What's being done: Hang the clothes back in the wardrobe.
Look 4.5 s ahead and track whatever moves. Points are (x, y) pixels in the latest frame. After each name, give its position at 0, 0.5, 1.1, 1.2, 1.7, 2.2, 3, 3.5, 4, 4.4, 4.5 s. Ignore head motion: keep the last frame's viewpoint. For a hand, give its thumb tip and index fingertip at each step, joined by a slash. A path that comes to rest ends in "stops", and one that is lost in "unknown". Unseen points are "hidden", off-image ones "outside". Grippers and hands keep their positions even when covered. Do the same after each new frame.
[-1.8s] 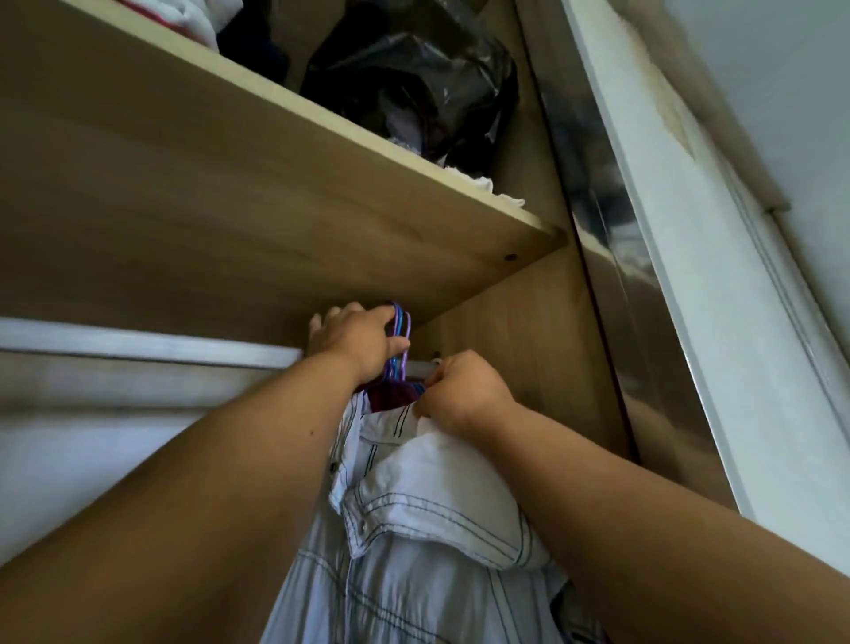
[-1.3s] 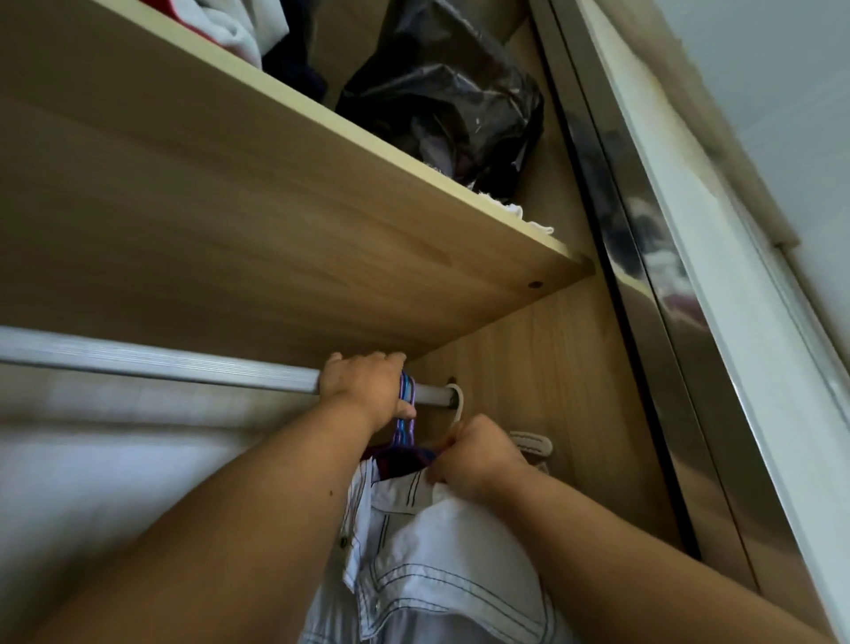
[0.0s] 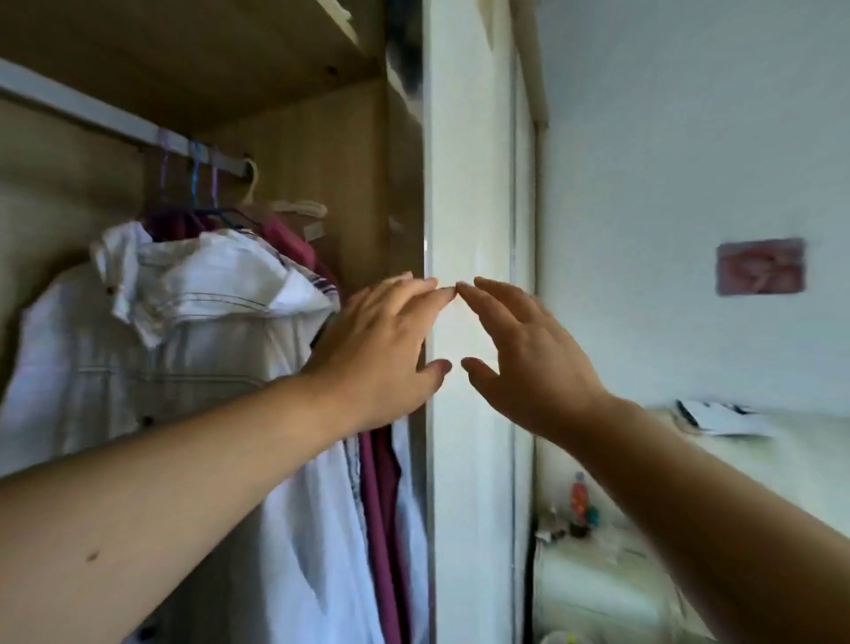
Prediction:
left hand: (450, 360)/(449, 283) outside unknown
right hand: (463, 359)/(458, 279) outside unknown

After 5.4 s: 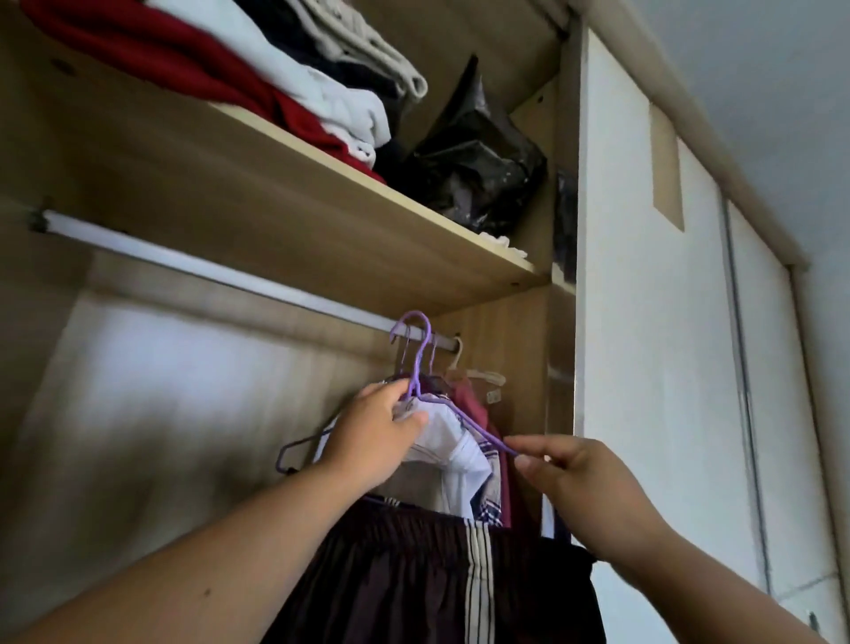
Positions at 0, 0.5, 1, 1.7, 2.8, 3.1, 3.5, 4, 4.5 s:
dark maroon striped shorts on purple hanger: (432, 578) (402, 483) (390, 470) (353, 571) stops
left hand: (424, 411)/(421, 385) (408, 374)/(401, 347) (389, 390)/(382, 364) (466, 419)/(473, 379) unknown
right hand: (516, 457)/(491, 446) (446, 378)/(434, 374) (414, 390)/(406, 385) (497, 450)/(502, 408) unknown

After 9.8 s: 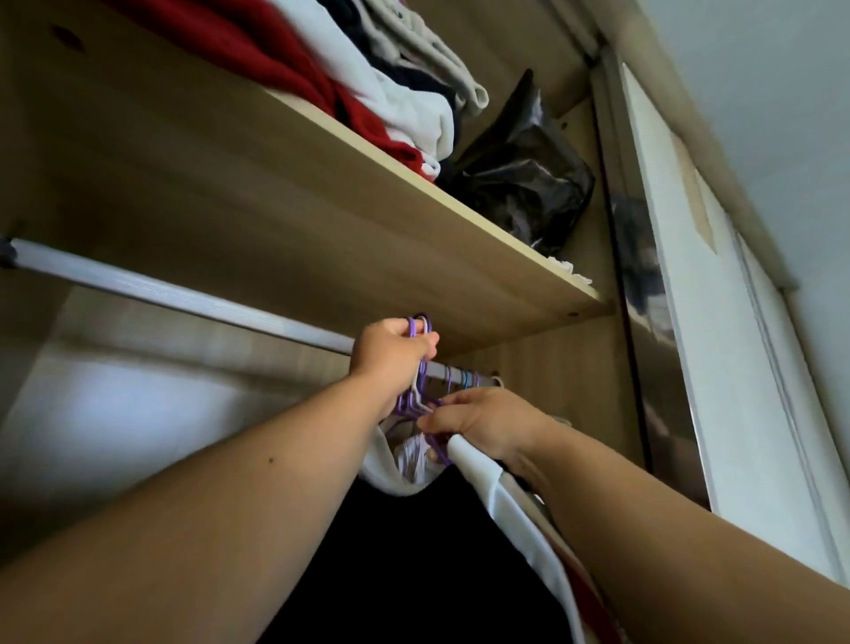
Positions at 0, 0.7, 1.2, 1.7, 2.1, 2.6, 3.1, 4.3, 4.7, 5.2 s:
bunch of black, white, striped and floral tops on hangers: (425, 564) (366, 496) (358, 512) (353, 516) (392, 588) hidden hidden hidden hidden hidden
left hand: (437, 340)/(437, 336) (397, 358)/(372, 344) (378, 364)/(362, 341) (382, 359)/(373, 335) (486, 383)/(480, 336) unknown
right hand: (417, 432)/(423, 440) (378, 402)/(377, 407) (406, 410)/(398, 408) (415, 417)/(410, 420) (516, 418)/(518, 364) unknown

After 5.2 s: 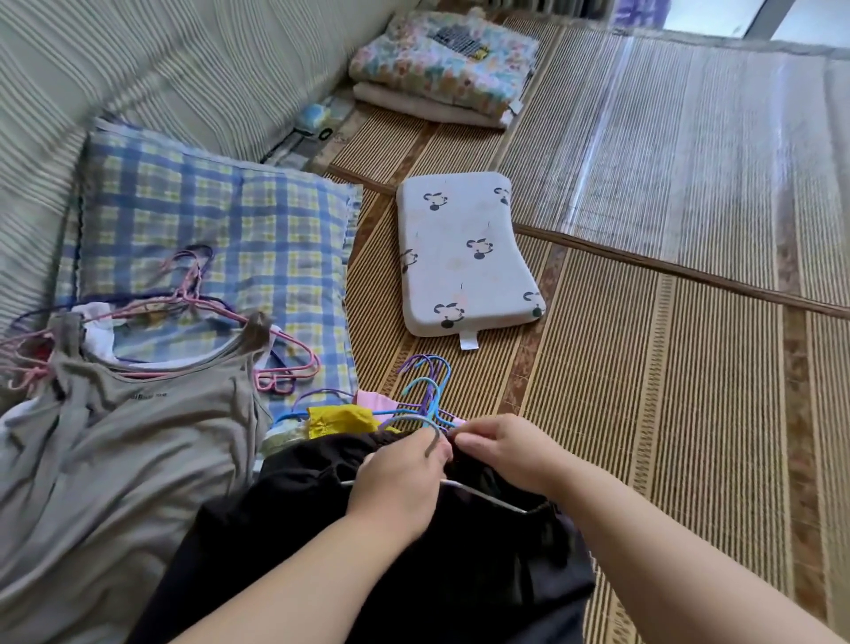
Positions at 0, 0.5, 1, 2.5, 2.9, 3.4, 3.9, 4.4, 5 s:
bunch of dark shorts and yellow and floral clothes on hangers: (432, 558) (421, 558) (410, 549) hidden hidden hidden hidden hidden hidden
left hand: (445, 438)/(441, 457) (409, 482)/(418, 499) (349, 454)/(368, 469) unknown
right hand: (450, 439)/(445, 440) (426, 496)/(447, 432) (419, 457)/(423, 453) unknown

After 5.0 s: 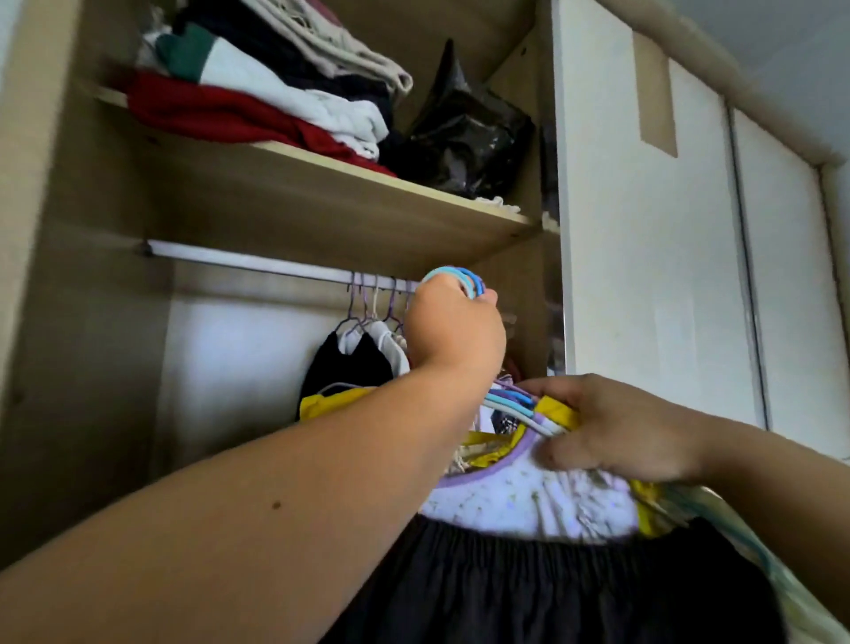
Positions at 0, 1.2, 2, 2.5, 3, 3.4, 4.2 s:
bunch of dark shorts and yellow and floral clothes on hangers: (531, 551) (344, 362) (313, 362) (301, 377) (290, 376) (282, 381) hidden
left hand: (488, 280)/(474, 301) (346, 254)/(344, 251) (320, 272)/(287, 262) (301, 276)/(291, 247) (291, 272)/(283, 247) (271, 273)/(257, 245) outside
right hand: (540, 461)/(494, 413) (343, 310)/(351, 311) (309, 322)/(324, 325) (338, 311)/(336, 320) (294, 301)/(303, 297) (302, 307)/(331, 325) (818, 605)/(793, 522)

